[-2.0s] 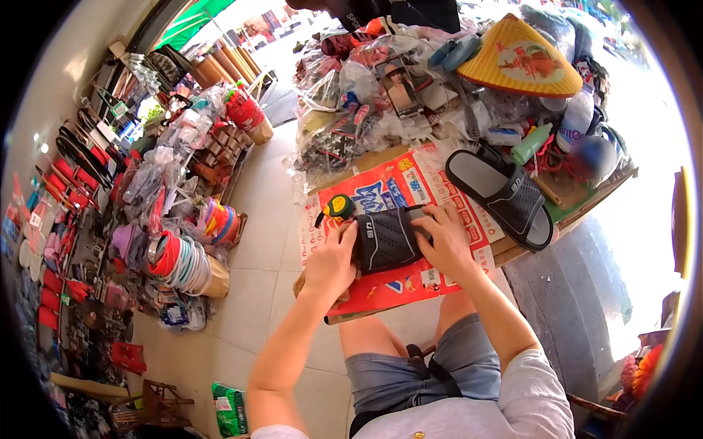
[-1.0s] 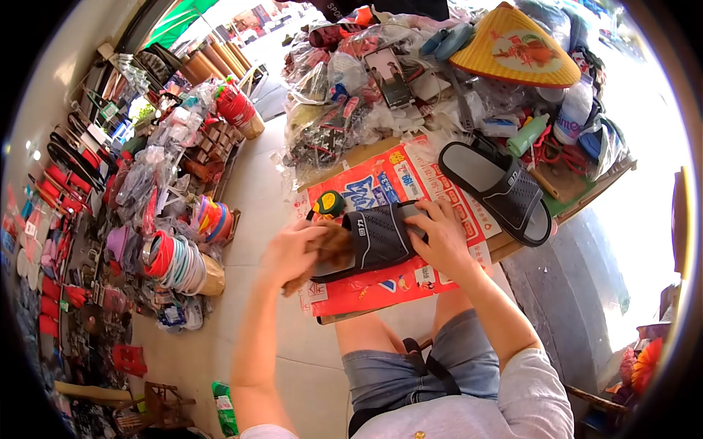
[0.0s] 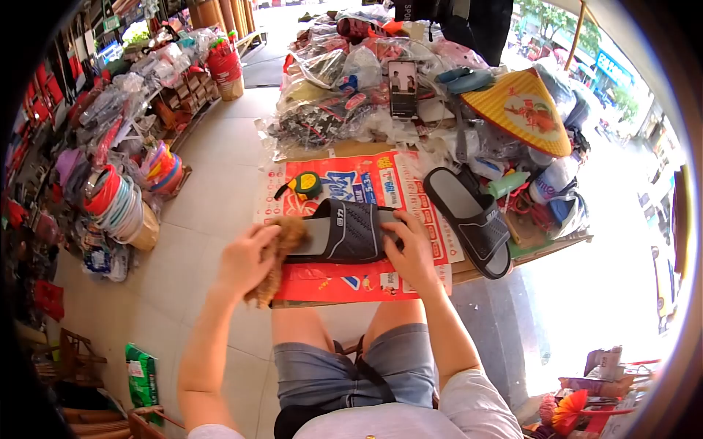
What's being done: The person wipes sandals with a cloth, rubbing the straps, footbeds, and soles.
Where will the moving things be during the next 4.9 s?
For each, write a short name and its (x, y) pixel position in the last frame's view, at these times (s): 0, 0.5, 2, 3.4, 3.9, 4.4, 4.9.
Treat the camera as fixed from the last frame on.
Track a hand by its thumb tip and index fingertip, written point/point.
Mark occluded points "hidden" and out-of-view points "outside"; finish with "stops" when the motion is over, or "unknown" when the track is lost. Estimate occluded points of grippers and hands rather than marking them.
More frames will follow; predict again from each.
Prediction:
brown fuzzy cloth: (279, 247) (261, 233) (292, 242) (269, 235) (277, 247) (283, 248) (257, 250)
left hand: (270, 251)/(274, 231) (249, 244)/(251, 220) (283, 249)/(280, 226) (263, 244)/(268, 228) (267, 260)/(273, 242) (272, 268)/(279, 252) (248, 273)/(254, 261)
right hand: (386, 239)/(386, 225) (386, 240)/(385, 224) (392, 431)/outside (361, 262)/(378, 210) stops

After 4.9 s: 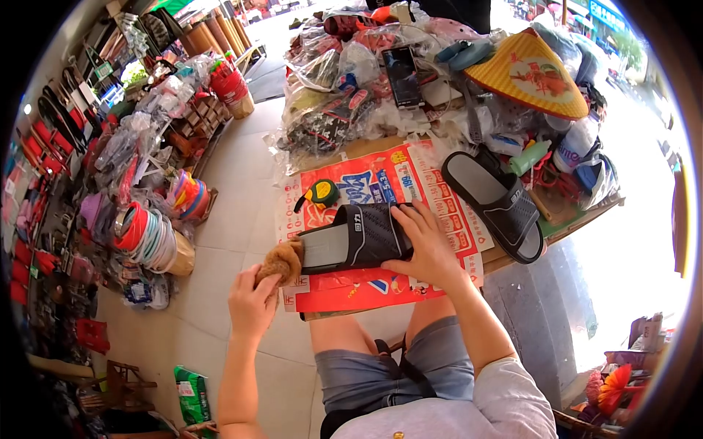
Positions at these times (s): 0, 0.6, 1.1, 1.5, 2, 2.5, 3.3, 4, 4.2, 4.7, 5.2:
brown fuzzy cloth: (281, 267) (282, 269) (282, 250) (268, 258) (347, 253) (328, 250) (319, 262) (299, 251) (355, 251) (348, 245) (344, 228)
black slide sandal with grey footbed: (357, 238) (357, 237) (357, 238) (367, 232) (383, 243) stops
left hand: (276, 290)/(279, 279) (271, 286)/(275, 277) (274, 265)/(276, 249) (258, 269)/(254, 252) (336, 269)/(342, 250) (321, 263)/(326, 242) (310, 277)/(313, 258) (295, 268)/(295, 248) (343, 268)/(348, 245) (335, 261)/(339, 240) (332, 250)/(338, 230)
right hand: (386, 266)/(396, 210) (386, 266)/(395, 209) (387, 264)/(397, 215) (403, 260)/(402, 233) (415, 272)/(419, 243) (414, 271)/(423, 242) (415, 271)/(424, 240) (414, 270)/(423, 240) (414, 271)/(424, 241) (414, 271)/(421, 240) (414, 270)/(423, 231)

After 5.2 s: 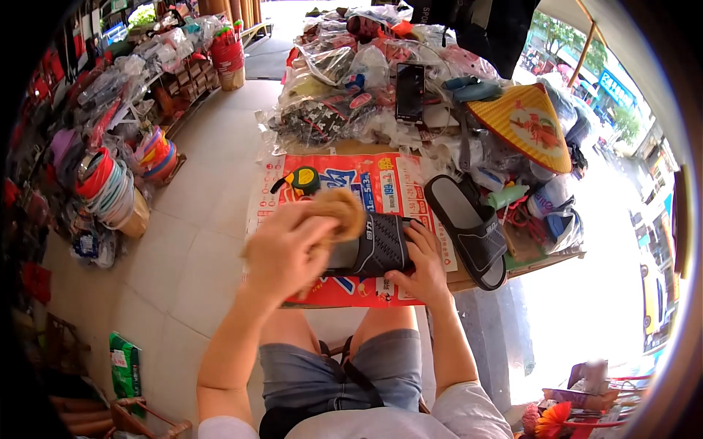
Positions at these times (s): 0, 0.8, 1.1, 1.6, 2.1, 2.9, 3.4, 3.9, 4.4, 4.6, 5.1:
brown fuzzy cloth: (335, 219) (392, 250) (340, 219) (418, 259) (418, 242) (374, 217) (386, 254) (371, 260) (445, 268) stops
black slide sandal with grey footbed: (358, 247) (350, 239) (363, 244) (329, 248) (353, 245) (352, 246) (353, 245) (353, 241) (359, 240) (361, 194) (359, 172)
left hand: (316, 240)/(329, 220) (375, 260)/(387, 247) (325, 230)/(334, 202) (394, 279)/(399, 228) (371, 278)/(346, 206) (370, 278)/(347, 209) (368, 278)/(348, 211) (366, 274)/(349, 211) (370, 266)/(361, 236) (372, 215)/(365, 190) (381, 183)/(370, 162)
right hand: (384, 276)/(400, 240) (387, 270)/(412, 222) (389, 269)/(416, 221) (409, 274)/(444, 216) (420, 239)/(425, 198) (386, 221)/(379, 182) (400, 261)/(394, 218) (384, 290)/(378, 261) (447, 273)/(465, 243) stops

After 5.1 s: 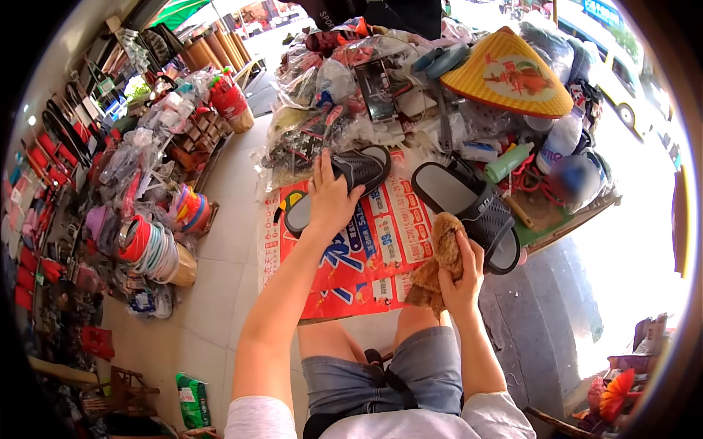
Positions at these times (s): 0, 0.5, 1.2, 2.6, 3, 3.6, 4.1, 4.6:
brown fuzzy cloth: (439, 258) (440, 261) (445, 264) (347, 280) (348, 281) (349, 277) (341, 254) (367, 259)
black slide sandal with grey footbed: (341, 187) (365, 179) (360, 189) stops
black slide sandal with paper tags: (468, 213) (468, 213) (470, 209) (335, 271) stops
left hand: (362, 191)/(348, 173) (383, 193)/(363, 176) (479, 206)/(471, 196) (332, 268)/(343, 247) (332, 270)/(343, 250) stops
right hand: (446, 268)/(457, 232) (446, 268)/(458, 233) (447, 273)/(464, 243) (364, 297)/(344, 267) (372, 295)/(352, 263) (370, 291)/(350, 264) (350, 265)/(342, 231) (387, 292)/(347, 261)

